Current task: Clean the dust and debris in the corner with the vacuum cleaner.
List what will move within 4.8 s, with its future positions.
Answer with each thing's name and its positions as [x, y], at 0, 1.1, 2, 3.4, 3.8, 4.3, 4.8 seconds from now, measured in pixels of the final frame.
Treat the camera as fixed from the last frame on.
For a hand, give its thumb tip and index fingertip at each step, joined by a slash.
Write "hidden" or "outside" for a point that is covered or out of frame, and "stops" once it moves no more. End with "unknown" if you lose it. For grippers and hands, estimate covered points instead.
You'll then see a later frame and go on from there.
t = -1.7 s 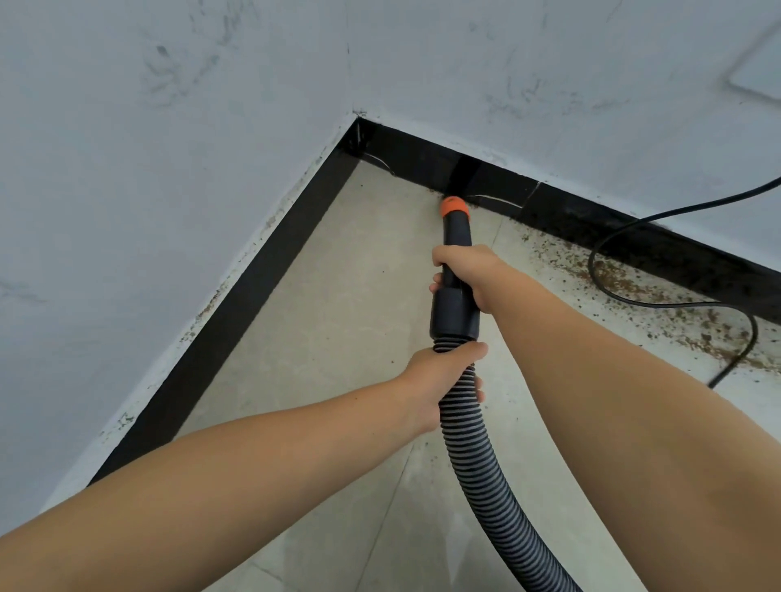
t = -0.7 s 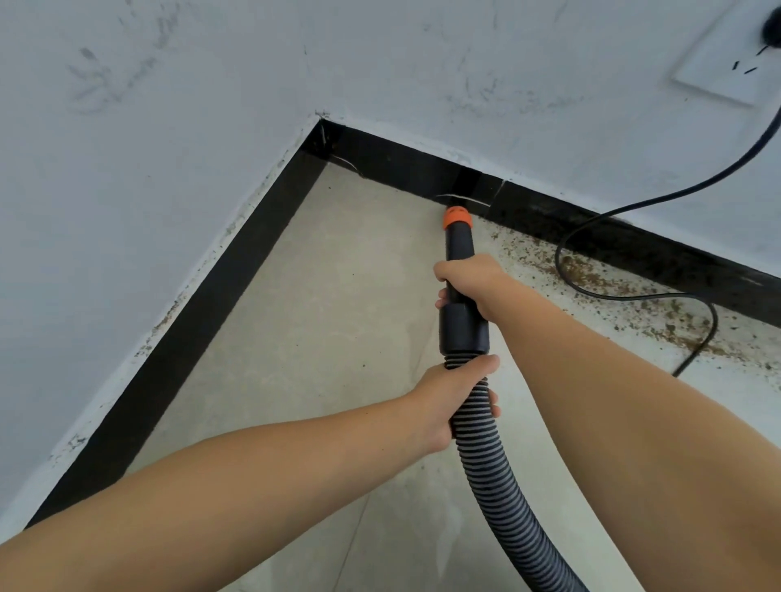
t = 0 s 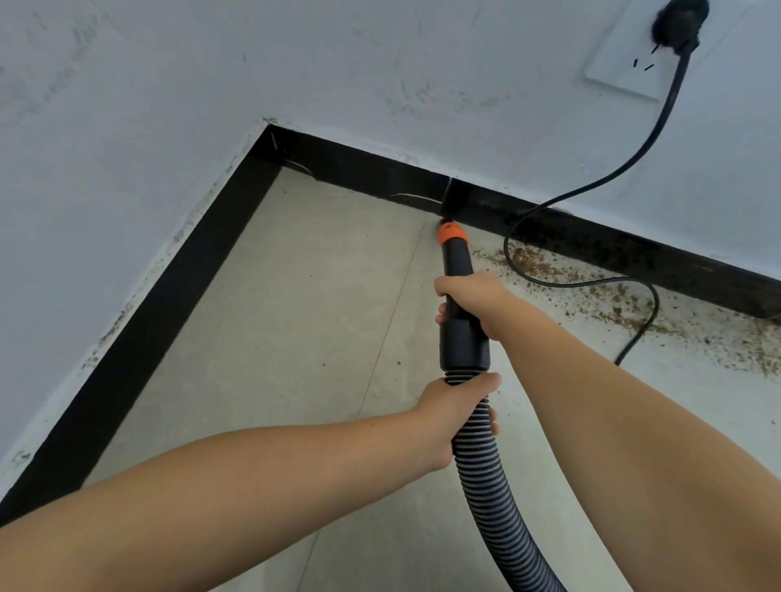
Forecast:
black vacuum hose with orange-ringed nozzle: [464, 349] [543, 482] [585, 499] outside outside outside [757, 521]
black power cord: [622, 356] [622, 356] [622, 356] [636, 385] [625, 389] [613, 390] [404, 413]
left hand: [499, 381]/[491, 393] [588, 547]/[567, 551] [628, 567]/[613, 569] [640, 367]/[615, 361] [612, 377]/[596, 360] [604, 373]/[592, 359] [397, 416]/[383, 409]
right hand: [436, 294]/[445, 292] [512, 403]/[519, 403] [553, 418]/[559, 416] outside outside outside [701, 429]/[702, 422]

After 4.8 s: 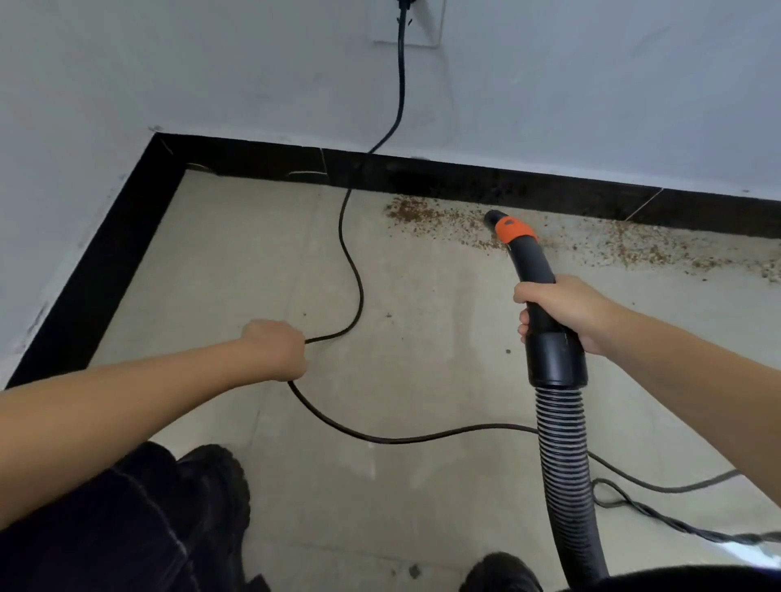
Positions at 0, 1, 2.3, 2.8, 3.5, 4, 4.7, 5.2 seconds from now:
black vacuum hose with orange-ringed nozzle: [556, 361] [521, 360] [492, 314] [428, 302] [462, 300] [436, 296] [437, 280] [443, 293]
black power cord: [299, 348] [390, 344] [407, 322] stops
left hand: [292, 351]/[286, 351] [383, 369]/[393, 356] [523, 340]/[512, 349] [458, 322]/[452, 332] [490, 325]/[481, 332] [465, 318]/[457, 327] [465, 301]/[459, 308] [477, 311]/[469, 320]
right hand: [510, 302]/[516, 298] [481, 312]/[490, 310] [465, 275]/[473, 274] [397, 264]/[405, 261] [438, 259]/[447, 258] [410, 256]/[418, 254] [410, 241]/[417, 241] [403, 257]/[410, 258]

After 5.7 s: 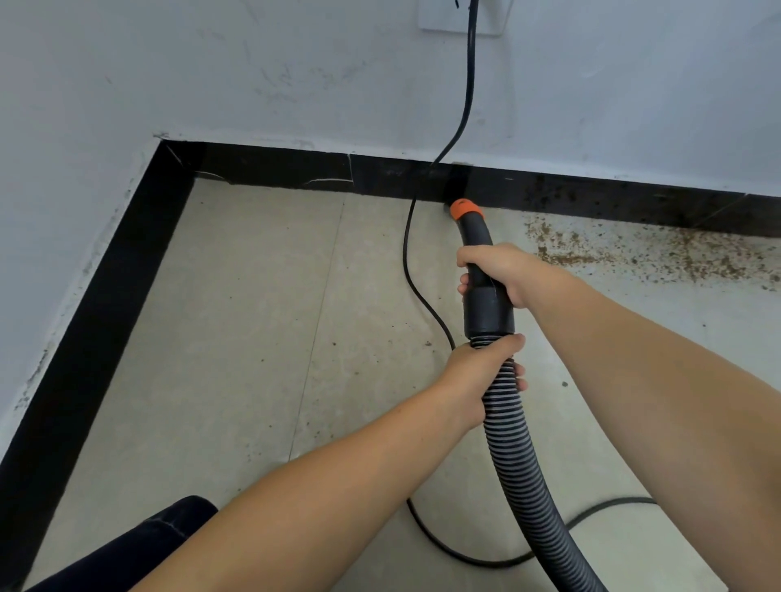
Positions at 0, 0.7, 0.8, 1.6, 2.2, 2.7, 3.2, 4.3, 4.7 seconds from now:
black vacuum hose with orange-ringed nozzle: [488, 315] [547, 400] [549, 416] [611, 441] [670, 391] [609, 390] [745, 411] [689, 404] [735, 398]
left hand: [526, 342]/[516, 352] [594, 440]/[583, 448] [593, 457]/[582, 466] [664, 497]/[646, 503] [720, 441]/[697, 447] unknown
right hand: [455, 268]/[463, 264] [502, 337]/[510, 335] [513, 344]/[522, 339] [575, 362]/[582, 355] [640, 328]/[650, 323] [563, 319]/[570, 312] [693, 348]/[705, 344] [644, 338]/[649, 328] [692, 334]/[696, 328]

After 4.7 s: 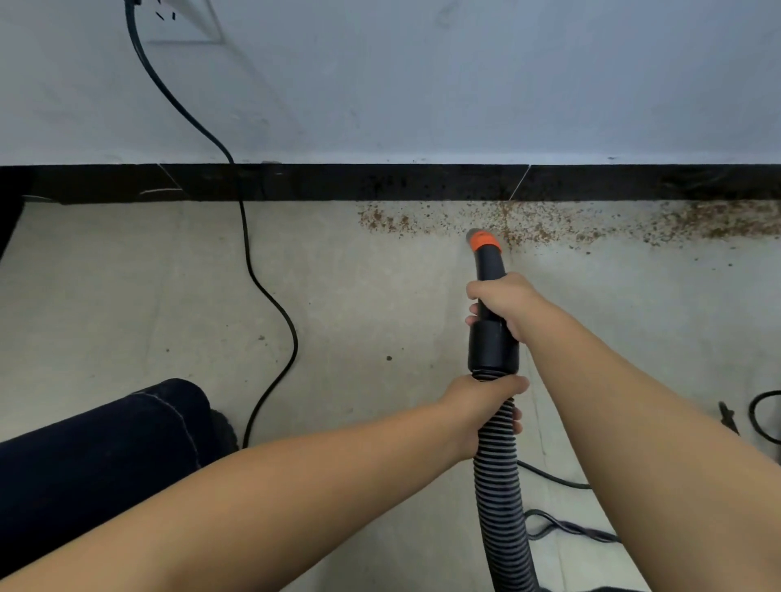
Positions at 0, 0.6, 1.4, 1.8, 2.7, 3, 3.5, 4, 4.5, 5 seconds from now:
black vacuum hose with orange-ringed nozzle: [493, 349] [478, 349] [431, 332] [493, 319] [448, 314] [492, 302] [415, 309] [458, 311] [560, 379] [597, 382]
left hand: [528, 386]/[516, 393] [518, 384]/[506, 387] [474, 358]/[467, 362] [525, 351]/[513, 357] [486, 341]/[476, 347] [524, 334]/[513, 339] [451, 334]/[443, 339] [496, 337]/[486, 345] [603, 420]/[588, 423] [643, 426]/[626, 430]
right hand: [467, 298]/[476, 291] [446, 296]/[453, 289] [393, 286]/[399, 276] [468, 273]/[476, 267] [420, 267]/[426, 260] [468, 257]/[477, 253] [381, 264]/[387, 257] [421, 268]/[427, 260] [525, 320]/[532, 315] [555, 324]/[560, 320]

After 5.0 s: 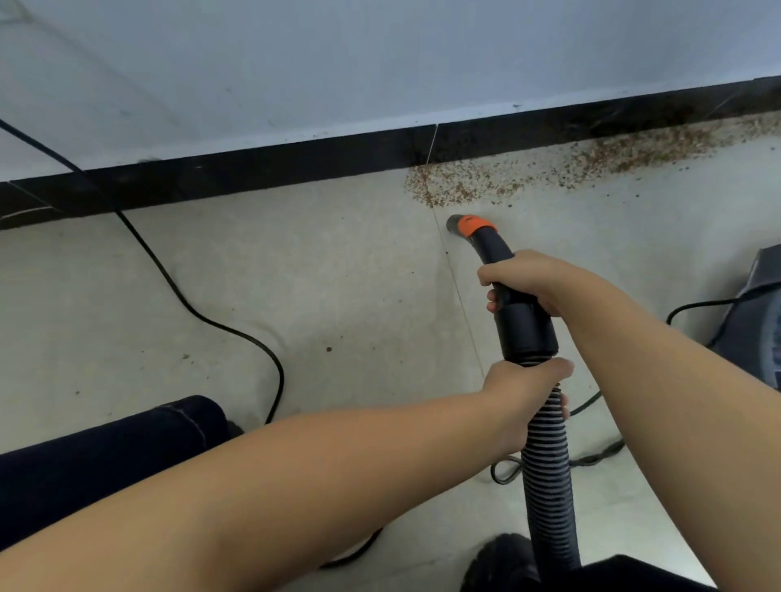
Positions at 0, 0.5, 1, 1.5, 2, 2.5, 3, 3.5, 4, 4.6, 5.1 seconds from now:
black vacuum hose with orange-ringed nozzle: [526, 334] [526, 353] [543, 291] [554, 319] [503, 301] [516, 296] [538, 270] [503, 288] [507, 293] [524, 274] [523, 262]
left hand: [570, 369]/[556, 376] [577, 390]/[564, 397] [575, 325]/[562, 332] [589, 356]/[575, 362] [541, 335]/[531, 342] [548, 332]/[537, 339] [567, 298]/[552, 307] [543, 319]/[533, 327] [549, 322]/[539, 331] [556, 306]/[544, 313] [557, 291]/[545, 301]
right hand: [482, 284]/[487, 279] [479, 301]/[484, 295] [516, 247]/[523, 245] [524, 271]/[531, 268] [467, 256]/[473, 251] [490, 253]/[497, 247] [511, 227]/[518, 225] [464, 246]/[469, 241] [458, 250]/[462, 244] [495, 232]/[501, 227] [492, 221]/[497, 217]

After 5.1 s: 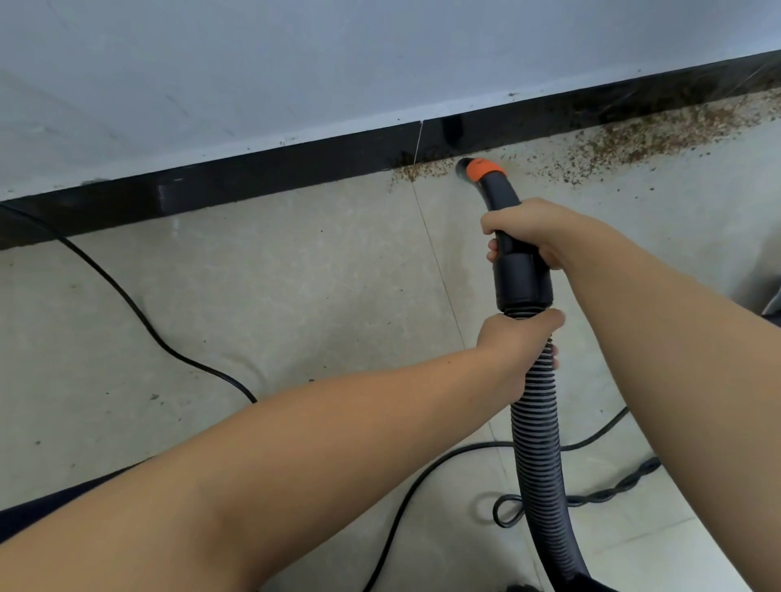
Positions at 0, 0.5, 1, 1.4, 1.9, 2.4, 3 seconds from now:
black vacuum hose with orange-ringed nozzle: [522, 283] [480, 301] [457, 301] [495, 285] [513, 273] [461, 300] [524, 309]
left hand: [562, 320]/[548, 329] [522, 335]/[513, 343] [496, 331]/[489, 341] [527, 321]/[517, 329] [544, 309]/[530, 318] [499, 334]/[492, 341] [564, 358]/[545, 365]
right hand: [486, 235]/[491, 228] [438, 251]/[444, 243] [418, 248]/[424, 242] [466, 232]/[474, 227] [486, 223]/[493, 221] [421, 250]/[427, 242] [495, 256]/[501, 251]

